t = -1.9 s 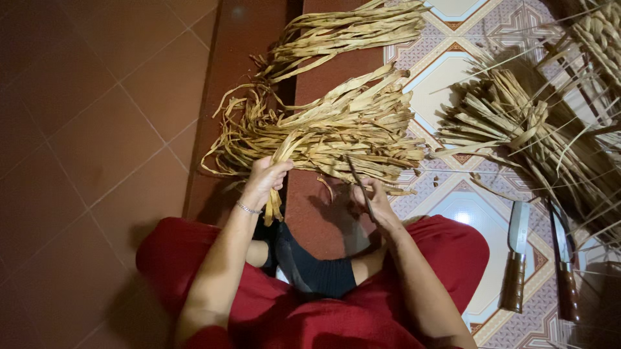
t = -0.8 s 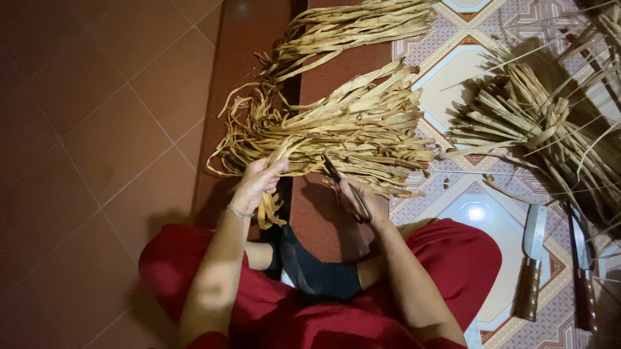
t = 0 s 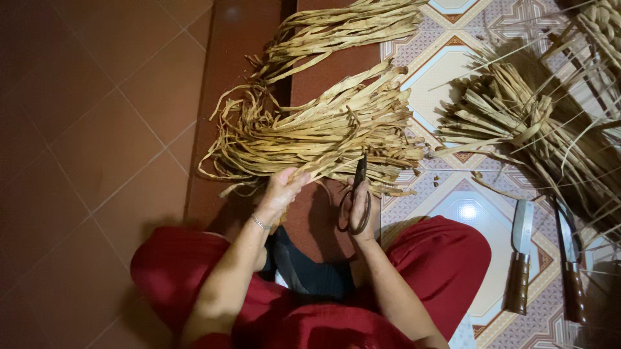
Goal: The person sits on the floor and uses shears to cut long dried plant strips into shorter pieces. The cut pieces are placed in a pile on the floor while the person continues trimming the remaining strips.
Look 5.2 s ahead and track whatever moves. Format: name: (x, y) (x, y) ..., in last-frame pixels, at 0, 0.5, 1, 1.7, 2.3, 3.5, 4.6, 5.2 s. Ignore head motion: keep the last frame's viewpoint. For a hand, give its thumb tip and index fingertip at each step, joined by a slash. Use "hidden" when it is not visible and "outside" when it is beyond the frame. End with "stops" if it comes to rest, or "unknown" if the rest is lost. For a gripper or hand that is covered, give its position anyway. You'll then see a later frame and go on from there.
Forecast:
black metal shears: (357, 190) (391, 188) (334, 194) (345, 192) (358, 177) (360, 170) (361, 165) (353, 179)
handful of dried plant strips: (306, 171) (280, 160) (285, 170) (284, 176) (279, 173) (256, 177) (257, 180) (257, 184)
left hand: (308, 175)/(306, 180) (283, 168)/(281, 167) (287, 180)/(286, 175) (287, 186)/(288, 181) (271, 181)/(273, 183) (247, 187)/(250, 181) (250, 193)/(254, 184) (252, 195)/(257, 184)
right hand: (365, 185)/(349, 183) (397, 186)/(384, 178) (352, 180)/(319, 190) (360, 177)/(333, 188) (372, 162)/(343, 170) (359, 152)/(350, 169) (357, 152)/(354, 164) (343, 176)/(346, 178)

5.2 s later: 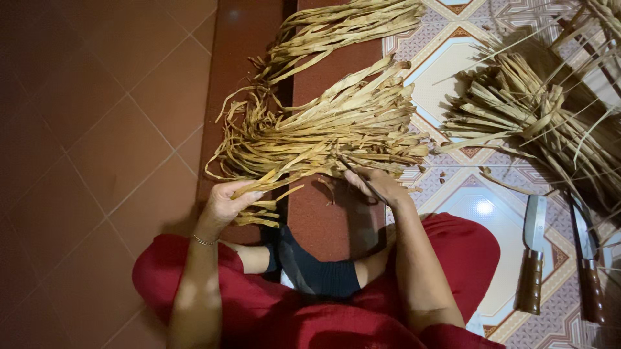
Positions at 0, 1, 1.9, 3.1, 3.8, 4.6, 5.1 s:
black metal shears: (359, 177) (364, 169) (371, 169) (369, 173) (407, 165) (393, 167) (358, 178)
handful of dried plant strips: (262, 184) (261, 177) (276, 174) (283, 179) (253, 152) (274, 105) (292, 110)
left hand: (257, 195)/(262, 185) (260, 187)/(260, 175) (274, 185)/(277, 174) (276, 189)/(277, 179) (248, 158)/(253, 161) (270, 87)/(290, 95) (291, 93)/(310, 101)
right hand: (349, 175)/(352, 176) (360, 165)/(357, 169) (386, 156)/(359, 171) (367, 166)/(363, 173) (431, 149)/(396, 153) (417, 162)/(371, 154) (373, 159)/(339, 171)

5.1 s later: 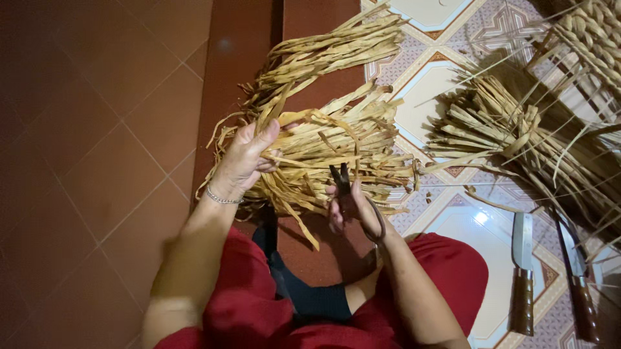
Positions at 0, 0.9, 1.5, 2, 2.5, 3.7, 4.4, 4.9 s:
black metal shears: (347, 199) (354, 195) (409, 188) (360, 194) (371, 191) (446, 189) (440, 200) (426, 208)
handful of dried plant strips: (277, 139) (287, 144) (309, 152) (321, 179) (325, 182) hidden (308, 66) hidden
left hand: (274, 123)/(294, 129) (276, 143)/(292, 146) (303, 152)/(309, 161) (320, 187)/(325, 190) (322, 190)/(326, 187) unknown
right hand: (361, 180)/(329, 193) (367, 172)/(339, 182) (433, 186)/(389, 176) (370, 183)/(340, 190) (383, 182)/(354, 193) (474, 175)/(434, 175) (465, 186)/(429, 189) (440, 195)/(411, 206)

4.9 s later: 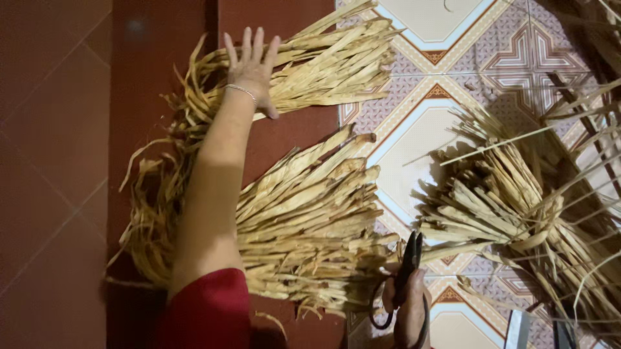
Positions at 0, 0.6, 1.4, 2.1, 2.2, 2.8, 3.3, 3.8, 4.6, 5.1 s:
black metal shears: (406, 278) (401, 279) (417, 267) (418, 273) (425, 273) (404, 247) (366, 271) (371, 276) (399, 278) (437, 278)
small bundle of dried plant strips: (296, 74) (274, 99) (257, 104) (293, 131) (300, 141) stops
few dried plant strips: hidden hidden hidden hidden hidden (358, 190) (350, 222) (354, 229) (344, 224) (348, 189)
left hand: (277, 121)/(275, 37) (237, 114)/(259, 85) (313, 203)/(312, 159) (320, 144)/(319, 108) (330, 153)/(330, 114) (352, 195)/(353, 190) (351, 233)/(351, 228) (360, 236)/(360, 234) (354, 225)/(353, 224) (349, 196)/(352, 182)
right hand: (424, 270)/(387, 268) (415, 268)/(382, 265) (436, 256)/(400, 250) (437, 266)/(401, 256) (449, 267)/(410, 255) (411, 232)/(395, 227) (368, 271)/(354, 248) (368, 277)/(364, 253) (423, 279)/(388, 257) (477, 280)/(432, 247)

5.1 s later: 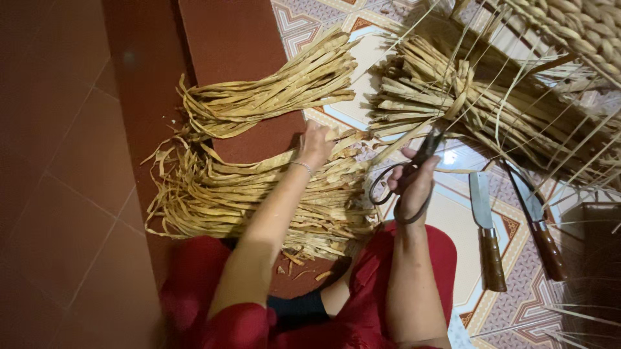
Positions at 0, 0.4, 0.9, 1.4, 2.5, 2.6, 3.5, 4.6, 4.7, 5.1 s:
black metal shears: (412, 174) (370, 171) (356, 176) (345, 182) (343, 183) (344, 183) (380, 176) (354, 172) (355, 173) (359, 166)
few dried plant strips: (330, 137) (330, 134) (327, 151) (320, 153) (316, 149) (316, 149) (301, 148) (298, 140) (300, 140) (318, 162)
left hand: (332, 142)/(332, 130) (329, 140)/(323, 142) (327, 158)/(323, 164) (333, 156)/(329, 159) (328, 151)/(328, 151) (328, 152)/(328, 152) (300, 136)/(301, 138) (292, 142)/(295, 137) (286, 141)/(293, 139) (319, 162)/(329, 160)
right hand: (440, 160)/(404, 153) (369, 160)/(362, 159) (351, 171)/(346, 164) (340, 178)/(343, 163) (339, 179)/(334, 165) (339, 179)/(333, 166) (402, 161)/(368, 162) (351, 164)/(343, 169) (351, 164)/(346, 170) (346, 160)/(345, 151)

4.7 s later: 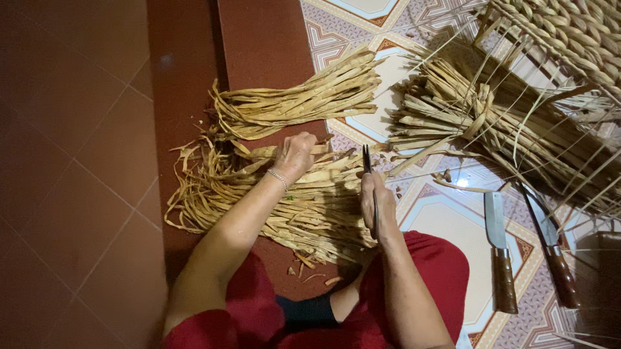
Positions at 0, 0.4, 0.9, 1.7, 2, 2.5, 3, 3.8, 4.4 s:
black metal shears: (370, 184) (374, 178) (375, 180) (361, 185) (358, 188) (359, 189) (359, 191) (401, 177) (366, 186)
few dried plant strips: (317, 149) (335, 171) (334, 158) (332, 155) (332, 157) (332, 157) (334, 159) (332, 153) (335, 157)
left hand: (304, 149)/(311, 148) (335, 171)/(345, 170) (335, 161)/(331, 154) (340, 159)/(339, 160) (343, 159)/(339, 163) (345, 159)/(339, 165) (348, 166)/(341, 172) (337, 155)/(326, 161) (348, 154)/(343, 158)
right hand: (367, 175)/(361, 181) (363, 171)/(361, 163) (354, 186)/(362, 168) (361, 178)/(351, 173) (354, 184)/(349, 175) (354, 184)/(349, 181) (370, 178)/(351, 185) (387, 166)/(386, 168) (363, 179)/(357, 169)

